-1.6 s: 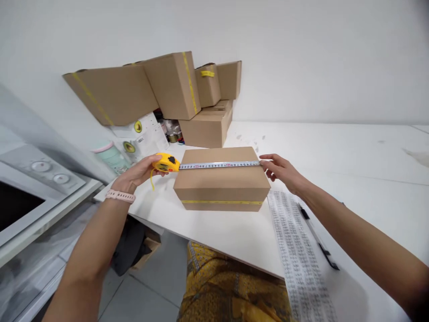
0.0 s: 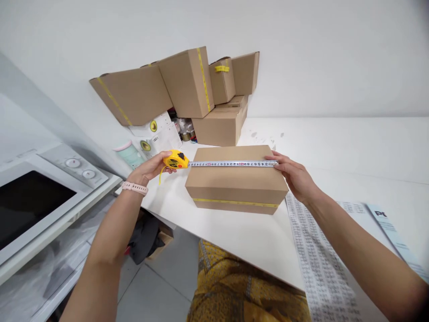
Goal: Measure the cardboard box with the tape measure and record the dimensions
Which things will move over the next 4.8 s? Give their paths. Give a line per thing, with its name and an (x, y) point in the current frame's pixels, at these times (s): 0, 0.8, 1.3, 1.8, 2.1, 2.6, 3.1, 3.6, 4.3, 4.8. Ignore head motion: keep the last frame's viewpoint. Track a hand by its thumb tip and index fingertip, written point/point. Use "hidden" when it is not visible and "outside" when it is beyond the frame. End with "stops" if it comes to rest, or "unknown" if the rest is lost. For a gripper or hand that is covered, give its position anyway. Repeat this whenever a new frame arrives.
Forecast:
yellow tape measure: (176, 160) (239, 240) (253, 253) (245, 267) (181, 225) (199, 181) (262, 260) (264, 248) (256, 270) (260, 303)
oblong cardboard box with yellow tape: (236, 179) (236, 179) (236, 179) (236, 179) (236, 179) (249, 162) (248, 161) (248, 157) (243, 163) (231, 172)
left hand: (175, 154)/(181, 158) (231, 232)/(256, 230) (257, 242)/(272, 238) (252, 276)/(255, 235) (191, 227)/(182, 209) (214, 187)/(205, 168) (282, 279)/(271, 234) (278, 265)/(266, 228) (274, 293)/(259, 241) outside/(264, 266)
right hand: (275, 165)/(266, 159) (248, 139)/(238, 141) (241, 144)/(246, 151) (258, 122)/(254, 133) (300, 168)/(285, 157) (291, 134)/(290, 140) (289, 131)/(272, 124) (280, 132)/(263, 127) (271, 144)/(269, 130) (351, 173)/(323, 155)

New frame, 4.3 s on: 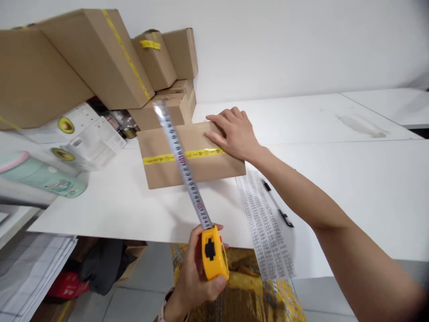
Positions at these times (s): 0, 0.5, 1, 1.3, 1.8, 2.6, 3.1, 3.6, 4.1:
yellow tape measure: (214, 255) (225, 279) (245, 287) (244, 269) (210, 218) (172, 161) stops
oblong cardboard box with yellow tape: (192, 155) (183, 168) stops
black and clear pen: (277, 202) (277, 202) (277, 202) (277, 202) (279, 200) (327, 159) (311, 170) (310, 160) (310, 163)
left hand: (224, 275)/(212, 229) (229, 298)/(222, 247) (232, 306)/(242, 256) (239, 282)/(230, 236) unknown
right hand: (207, 132)/(205, 118) (263, 150)/(246, 136) (342, 178)/(340, 161) (298, 234)/(297, 221) (271, 191)/(275, 187) (306, 149)/(301, 160) (279, 163)/(283, 166) (281, 163)/(287, 168) (280, 168)/(288, 170)

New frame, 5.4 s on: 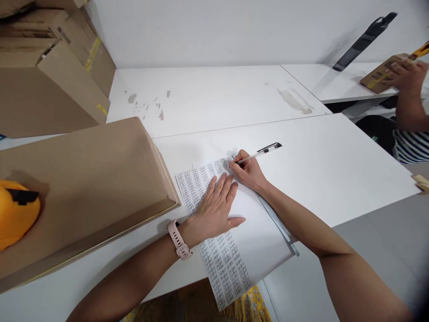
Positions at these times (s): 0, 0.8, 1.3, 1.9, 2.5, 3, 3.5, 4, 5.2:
black and clear pen: (255, 154) (256, 153) (255, 153) (256, 152) (255, 152) (256, 152) (256, 152) (255, 151) (272, 155)
right hand: (228, 164)/(236, 165) (230, 164)/(238, 165) (230, 164)/(238, 165) (230, 163)/(238, 164) (231, 164)/(238, 165) (231, 163)/(238, 165) (232, 163)/(238, 164) (232, 163)/(238, 164) (239, 156)/(242, 157)

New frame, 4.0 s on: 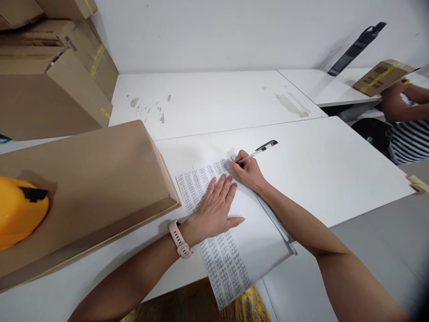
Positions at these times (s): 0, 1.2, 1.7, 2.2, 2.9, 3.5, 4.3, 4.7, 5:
yellow tape measure: (19, 210) (19, 210) (19, 210) (3, 225) outside outside outside outside outside
black and clear pen: (253, 153) (270, 157) (232, 197) stops
right hand: (231, 164)/(238, 165) (238, 157)/(241, 159) (249, 165)/(232, 158) (257, 153)/(247, 147) unknown

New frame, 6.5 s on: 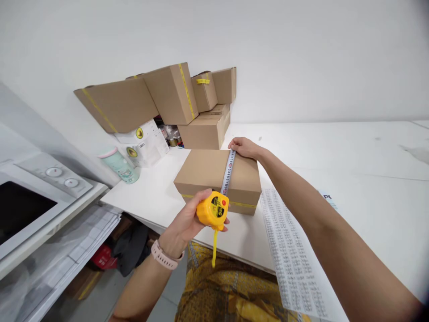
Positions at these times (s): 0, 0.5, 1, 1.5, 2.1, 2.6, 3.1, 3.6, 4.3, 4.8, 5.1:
yellow tape measure: (213, 210) (216, 227) (214, 231) (171, 215) (216, 227) (224, 233) (225, 228) (218, 256) (258, 272) (231, 225) (234, 213)
oblong cardboard box with yellow tape: (218, 180) (218, 180) (218, 180) (219, 183) (226, 163) (226, 163) (227, 163) (216, 172) (209, 173) stops
black and clear pen: (308, 207) (308, 207) (308, 207) (308, 207) (308, 207) (308, 207) (308, 207) (308, 207) (308, 207) (316, 218) (364, 190)
left hand: (213, 191)/(224, 202) (216, 203)/(227, 210) (211, 214)/(221, 215) (171, 209)/(170, 201) (220, 219)/(216, 204) (229, 226)/(227, 212) (229, 225)/(228, 210) (223, 265)/(226, 231) (262, 292)/(250, 232) (241, 225)/(241, 207) (255, 227)/(259, 212)
right hand: (232, 148)/(231, 150) (229, 152)/(235, 155) (233, 146)/(237, 151) (256, 207)/(254, 181) (254, 139)/(248, 142) (248, 142)/(233, 136) (246, 143)/(233, 137) (239, 185)/(235, 174) (309, 244)/(298, 229) (314, 211)/(305, 205) (356, 189)/(345, 183)

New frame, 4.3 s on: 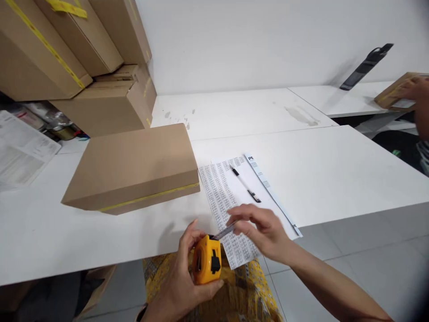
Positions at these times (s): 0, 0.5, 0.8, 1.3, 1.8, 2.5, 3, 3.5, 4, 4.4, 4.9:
yellow tape measure: (207, 260) (178, 220) (176, 208) (169, 216) stops
black and clear pen: (245, 183) (245, 182) (270, 150) (260, 155) (265, 148) stops
left hand: (213, 277)/(194, 224) (185, 219)/(181, 200) (198, 216)/(198, 199) (261, 191)/(250, 169) stops
right hand: (240, 220)/(229, 211) (243, 177)/(237, 173) (266, 151)/(259, 147) (245, 147)/(242, 154) (243, 151)/(250, 156) (243, 156)/(249, 158) stops

